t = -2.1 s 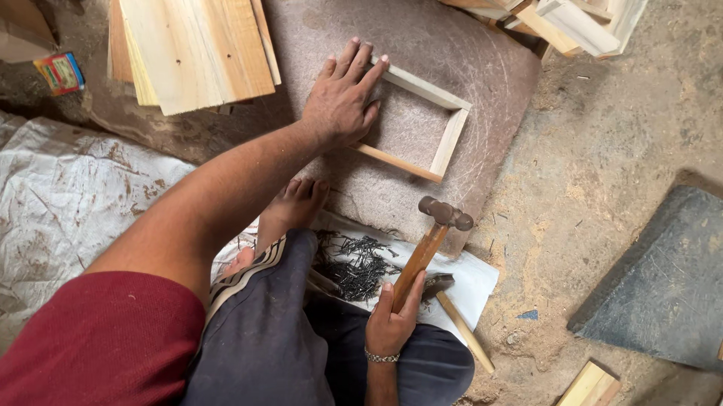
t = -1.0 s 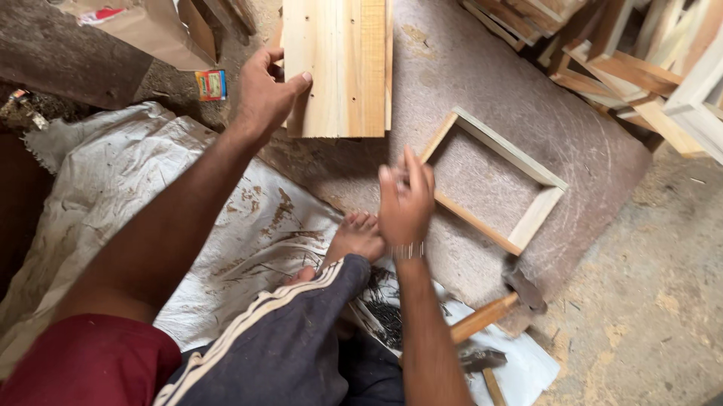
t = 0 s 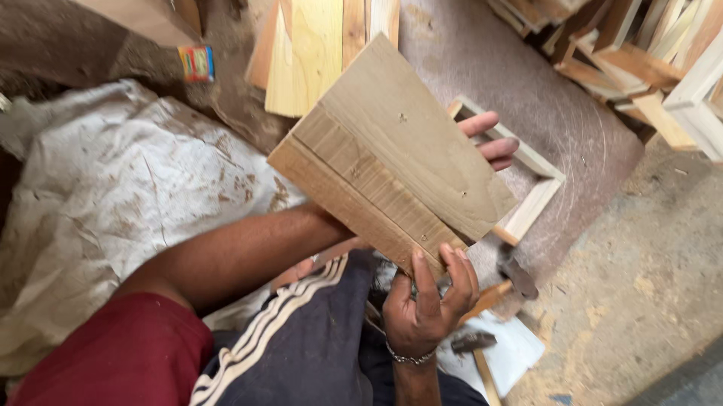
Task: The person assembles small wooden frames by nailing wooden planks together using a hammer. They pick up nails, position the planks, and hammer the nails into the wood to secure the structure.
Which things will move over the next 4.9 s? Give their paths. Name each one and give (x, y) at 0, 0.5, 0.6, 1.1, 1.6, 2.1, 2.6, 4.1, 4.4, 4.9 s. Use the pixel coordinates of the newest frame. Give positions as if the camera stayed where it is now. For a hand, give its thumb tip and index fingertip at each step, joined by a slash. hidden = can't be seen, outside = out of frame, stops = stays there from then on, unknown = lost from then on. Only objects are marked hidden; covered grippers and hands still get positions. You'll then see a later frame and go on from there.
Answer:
wooden plank panel with orange edge strip: (392, 164) (392, 180) (391, 183) (500, 170) (499, 172) (491, 166) (481, 173) (436, 155) stops
left hand: (409, 123)/(489, 118) (420, 141)/(480, 145) (410, 149)/(469, 159) (452, 197)/(459, 207) (453, 148)/(446, 128) (438, 149)/(426, 132) (431, 158)/(418, 128) (415, 142)/(404, 104) (414, 141)/(405, 102) (420, 129)/(415, 69)
right hand: (412, 264)/(416, 249) (420, 279)/(425, 273) (425, 283)/(432, 274) (563, 232)/(577, 230) (481, 239)/(558, 221) (491, 236)/(560, 202) (474, 244)/(521, 221) (453, 225)/(503, 224) (450, 227)/(503, 224) (455, 239)/(493, 240)

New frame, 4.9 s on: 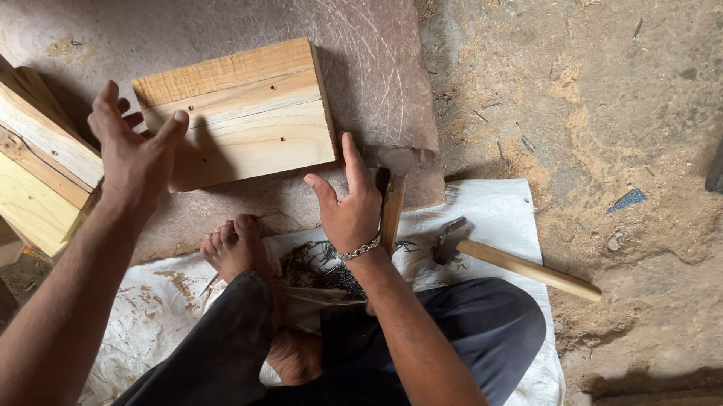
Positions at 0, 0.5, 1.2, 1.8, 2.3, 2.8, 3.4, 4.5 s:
left hand: (182, 120)/(108, 84) (158, 94)/(129, 72) (180, 179)/(186, 170) (182, 185)/(170, 173) (338, 275)/(346, 261) (344, 275)/(346, 269) (283, 115)/(292, 104) (299, 36)/(297, 16)
right hand: (305, 177)/(348, 135) (314, 166)/(339, 140) (320, 162)/(338, 140) (319, 164)/(339, 137) (371, 217)/(386, 194) (371, 226)/(376, 206) (318, 38)/(320, 25) (359, 54)/(352, 34)

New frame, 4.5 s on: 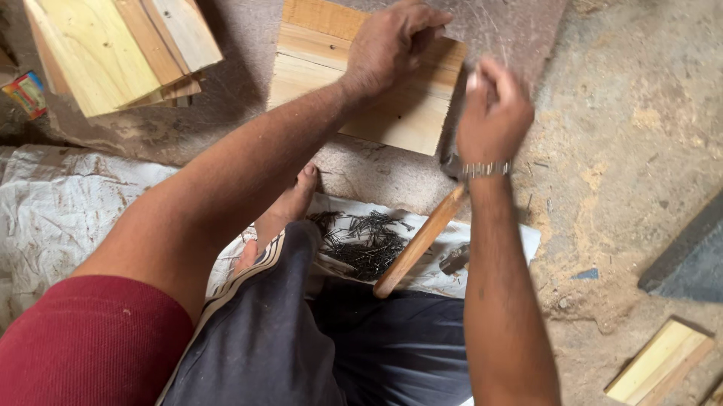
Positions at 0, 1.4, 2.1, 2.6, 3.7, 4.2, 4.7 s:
ball-peen hammer with brown wooden handle: (432, 229) (475, 191) (505, 83) (606, 75) (476, 192) (463, 209) (456, 203)
left hand: (431, 35)/(442, 19) (439, 36)/outside (440, 35)/outside (422, 23)/outside (425, 18)/outside outside unknown
right hand: (479, 79)/(482, 61) (443, 236)/(480, 210) (464, 154)/(503, 121) (497, 161)/(551, 138) (447, 222)/(488, 198) (440, 233)/(472, 217) (336, 137)/(341, 106)

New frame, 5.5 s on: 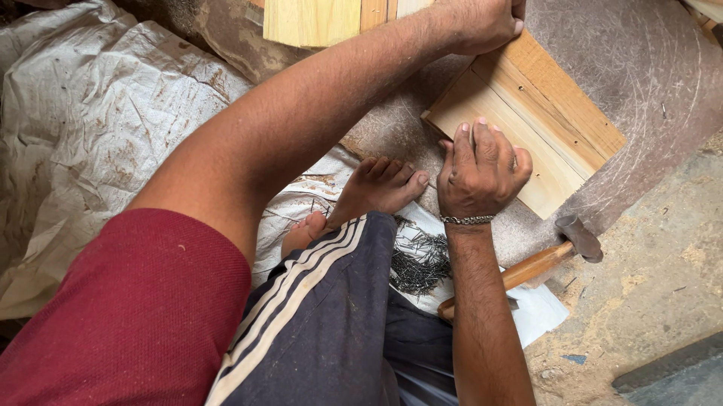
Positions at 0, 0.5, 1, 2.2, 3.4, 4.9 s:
right hand: (452, 135)/(465, 125) (461, 134)/(463, 126) (460, 139)/(462, 128) (470, 136)/(477, 134) (463, 134)/(468, 129) (457, 139)/(463, 129)

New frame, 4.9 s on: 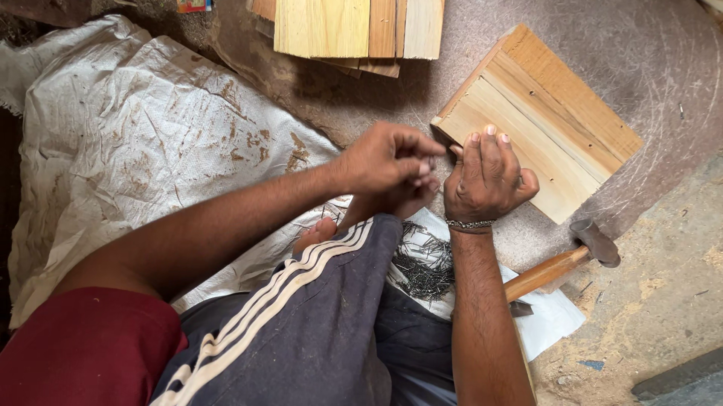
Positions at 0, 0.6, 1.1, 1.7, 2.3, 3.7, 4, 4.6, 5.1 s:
wooden plank panel with orange edge strip: (539, 124) (552, 129) (529, 136) (522, 125) (539, 135) stops
small bunch of dark nails: hidden hidden (495, 101) (467, 85) (483, 91) (559, 151) (562, 152) (530, 178) (524, 182)
left hand: (426, 164)/(440, 157) (495, 128)/(499, 114) (515, 102)/(523, 100) (486, 84)/(485, 91) (504, 94)/(506, 94) (581, 156)/(592, 157) (577, 159)/(595, 161) (545, 185)/(562, 186) (547, 188)/(556, 189)
right hand: (467, 144)/(473, 134) (461, 142)/(473, 141) (463, 167)/(460, 167) (524, 200)/(529, 199) (506, 171)/(545, 155) (541, 223)/(555, 218) (540, 187)/(542, 188) (545, 188)/(540, 194) (508, 283)/(524, 284)

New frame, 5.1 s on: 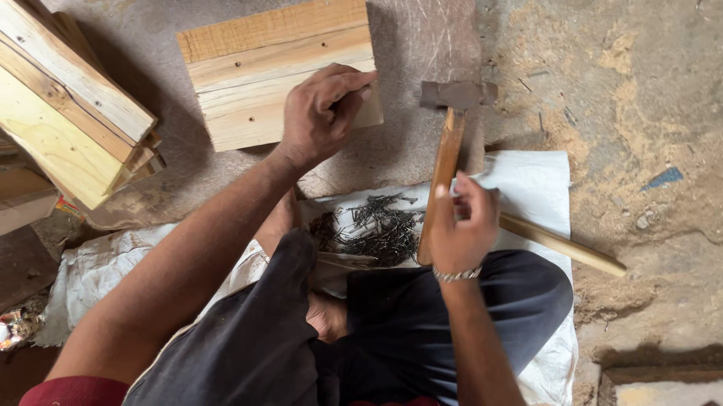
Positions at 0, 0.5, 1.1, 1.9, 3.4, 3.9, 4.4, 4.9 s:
ball-peen hammer with brown wooden handle: (445, 160) (447, 159) (430, 155) (438, 134) outside (459, 168) (467, 159) (416, 179)
small bunch of dark nails: (339, 104) (338, 107) (362, 94) (375, 89) hidden hidden hidden hidden
left hand: (363, 87)/(372, 80) (363, 87)/(372, 81) (380, 95)/(383, 54) (384, 94)/(357, 16) (365, 67)/(352, 31) (361, 68)/(351, 34) (239, 11)/outside (252, 7)/(254, 5)
right hand: (439, 186)/(455, 172) (435, 208)/(427, 189) (417, 227)/(459, 181) (427, 218)/(461, 174) (607, 274)/outside (446, 217)/(494, 192) (470, 187)/(506, 154) (288, 141)/(277, 118)

